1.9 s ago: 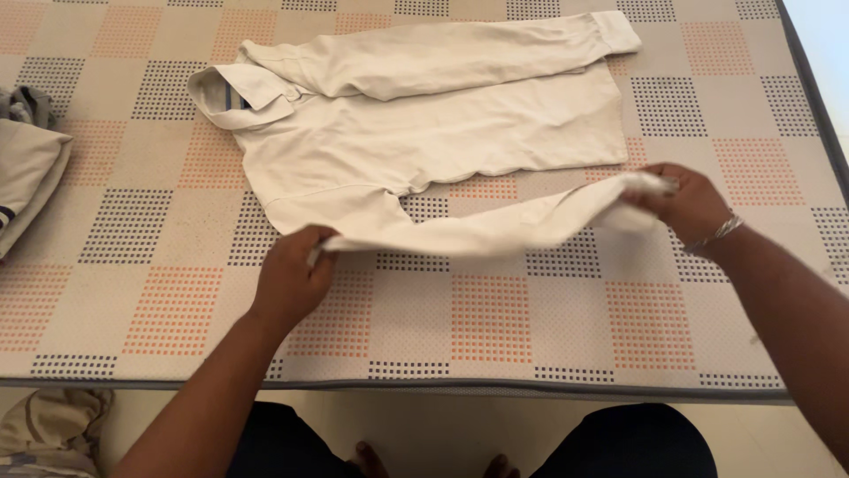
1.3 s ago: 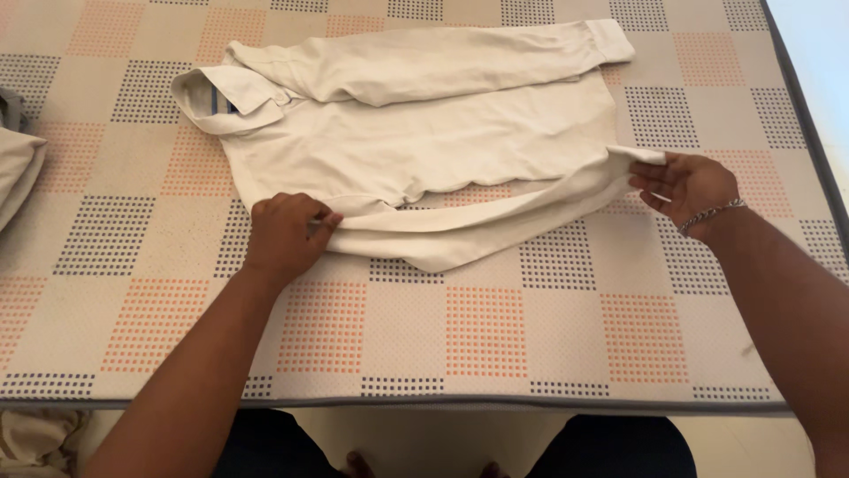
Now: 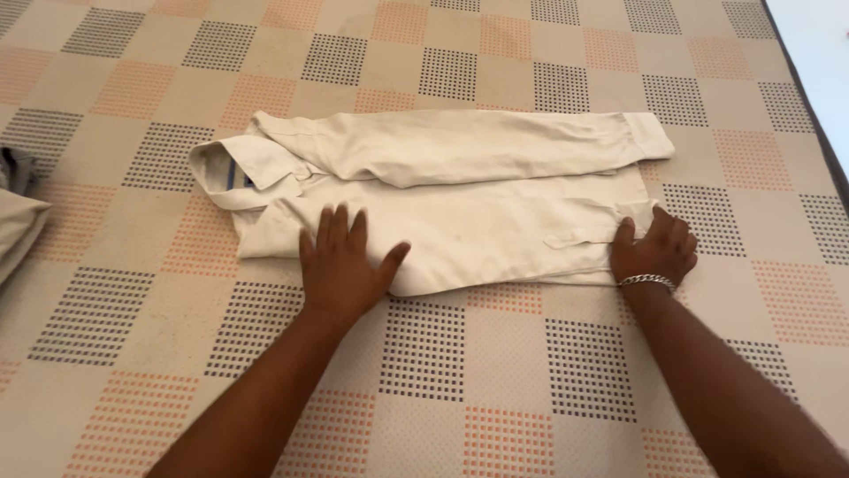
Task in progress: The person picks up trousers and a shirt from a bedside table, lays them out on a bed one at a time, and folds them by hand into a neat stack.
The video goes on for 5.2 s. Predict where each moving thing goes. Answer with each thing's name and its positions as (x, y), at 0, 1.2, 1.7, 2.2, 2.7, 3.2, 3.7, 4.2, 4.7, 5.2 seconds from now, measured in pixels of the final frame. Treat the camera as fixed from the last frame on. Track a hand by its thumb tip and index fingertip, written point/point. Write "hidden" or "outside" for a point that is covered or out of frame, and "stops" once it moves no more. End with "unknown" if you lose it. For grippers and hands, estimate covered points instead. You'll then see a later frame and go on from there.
white long-sleeved shirt: (431, 199) (429, 192) (432, 239) (427, 250) (433, 249) (443, 249) (451, 251) stops
left hand: (394, 244)/(353, 207) (300, 255)/(309, 239) (257, 303)/(276, 285) (278, 320)/(274, 302) (310, 324)/(289, 282) (420, 341)/(416, 296) (428, 331)/(423, 298) stops
right hand: (622, 225)/(656, 212) (595, 247)/(590, 233) (612, 299)/(606, 289) (591, 313)/(589, 300) (601, 314)/(596, 292) (646, 342)/(636, 310) (653, 342)/(645, 310) (656, 344)/(647, 312) (660, 348)/(650, 315) (659, 354)/(651, 321)

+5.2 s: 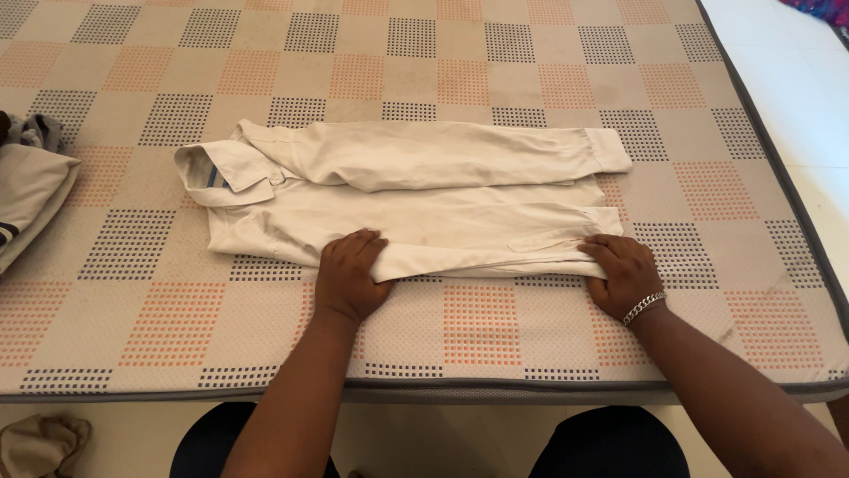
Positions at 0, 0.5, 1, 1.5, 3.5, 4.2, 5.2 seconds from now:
white long-sleeved shirt: (409, 199) (402, 203) (364, 201) (341, 183) outside (391, 179) (401, 168)
left hand: (391, 272)/(383, 241) (401, 291)/(381, 242) (486, 253)/(486, 271) (401, 207)/(400, 219) outside (300, 276)/(290, 248) (347, 151)/(294, 130)
right hand: (592, 276)/(584, 248) (588, 278)/(580, 247) (489, 139)/(499, 134) (402, 111)/(393, 92) outside (509, 254)/(515, 242) (469, 152)/(488, 132)

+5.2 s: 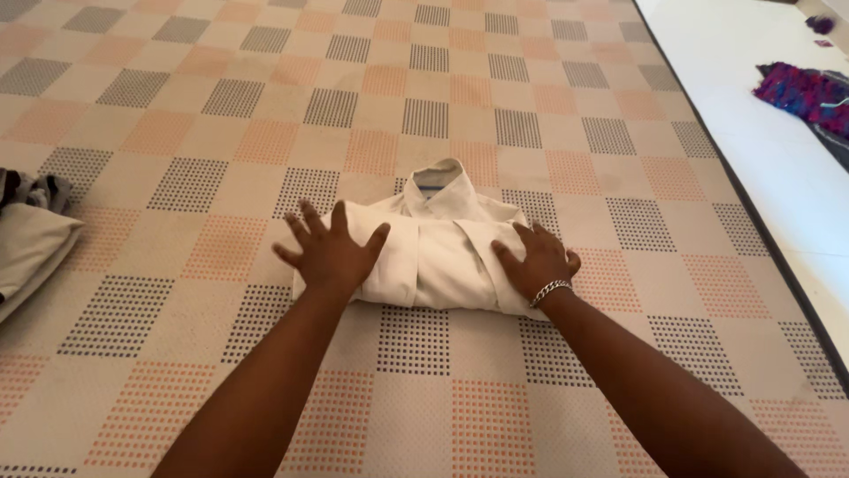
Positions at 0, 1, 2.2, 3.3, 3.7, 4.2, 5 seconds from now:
white long-sleeved shirt: (431, 252) (431, 257) (462, 261) (471, 247) (439, 231) (432, 229) (441, 274)
left hand: (382, 234)/(335, 206) (375, 256)/(332, 235) (411, 212)/(413, 195) (459, 251)/(447, 223) (419, 244)/(410, 218) (414, 251)/(404, 227) (416, 281)/(391, 250)
right hand: (500, 244)/(520, 225) (494, 265)/(518, 242) (488, 273)/(512, 251) (463, 239)/(477, 215) (432, 234)/(455, 204) (429, 241)/(450, 212) (459, 260)/(498, 264)

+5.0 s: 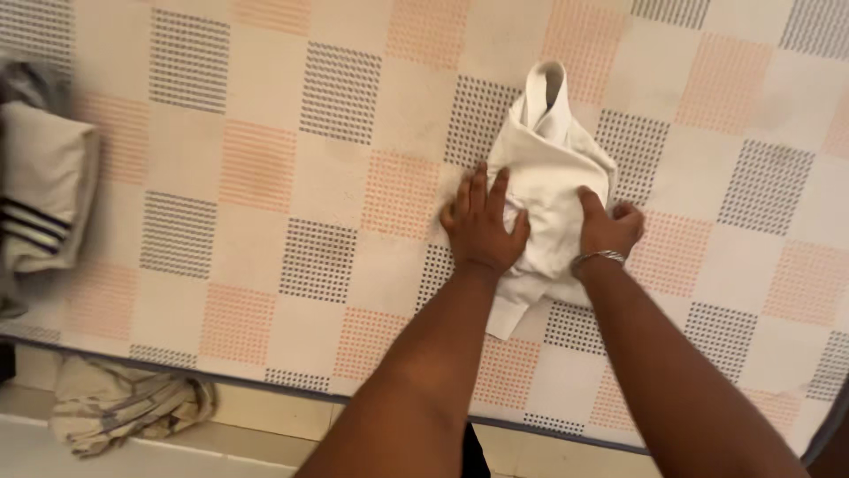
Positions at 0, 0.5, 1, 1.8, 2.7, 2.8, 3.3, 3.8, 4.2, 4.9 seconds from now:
white long-sleeved shirt: (550, 199) (453, 286) (369, 256) outside (24, 211) outside outside stops
left hand: (523, 216)/(502, 170) (374, 255)/(318, 223) outside outside outside outside outside outside unknown
right hand: (579, 189)/(621, 197) (446, 308)/(442, 289) (258, 307)/(303, 248) outside outside outside outside outside outside outside

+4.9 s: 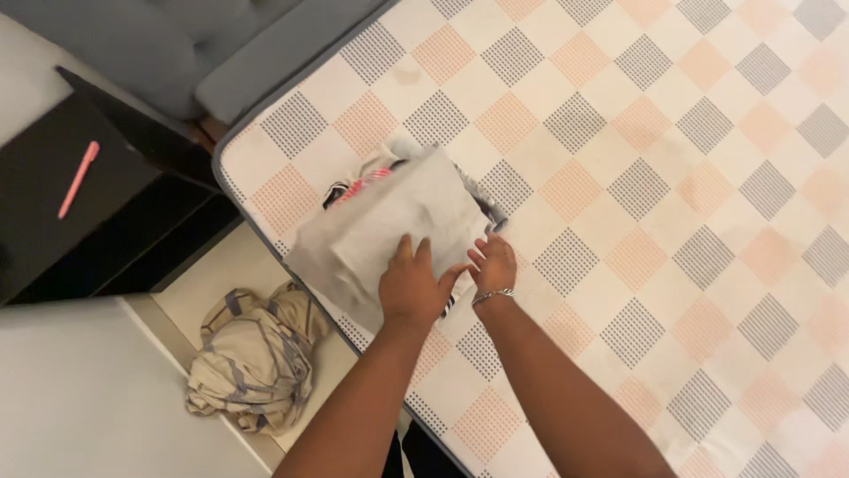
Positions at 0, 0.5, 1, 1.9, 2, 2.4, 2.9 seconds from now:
folded light grey trousers: (395, 236) (419, 235) stops
red and white checked cloth: (365, 183) (365, 183) (365, 183) (365, 183) (365, 183) (365, 183) (375, 163)
left hand: (452, 263)/(421, 236) (422, 212)/(399, 181) (420, 211)/(390, 180) (423, 215)/(398, 183) (423, 216)/(397, 184) (419, 226)/(390, 183) (388, 191)/(350, 166)
right hand: (493, 239)/(490, 234) (429, 209)/(460, 189) (425, 209)/(455, 181) (430, 212)/(457, 190) (429, 215)/(456, 192) (427, 224)/(459, 198) (450, 221)/(472, 228)

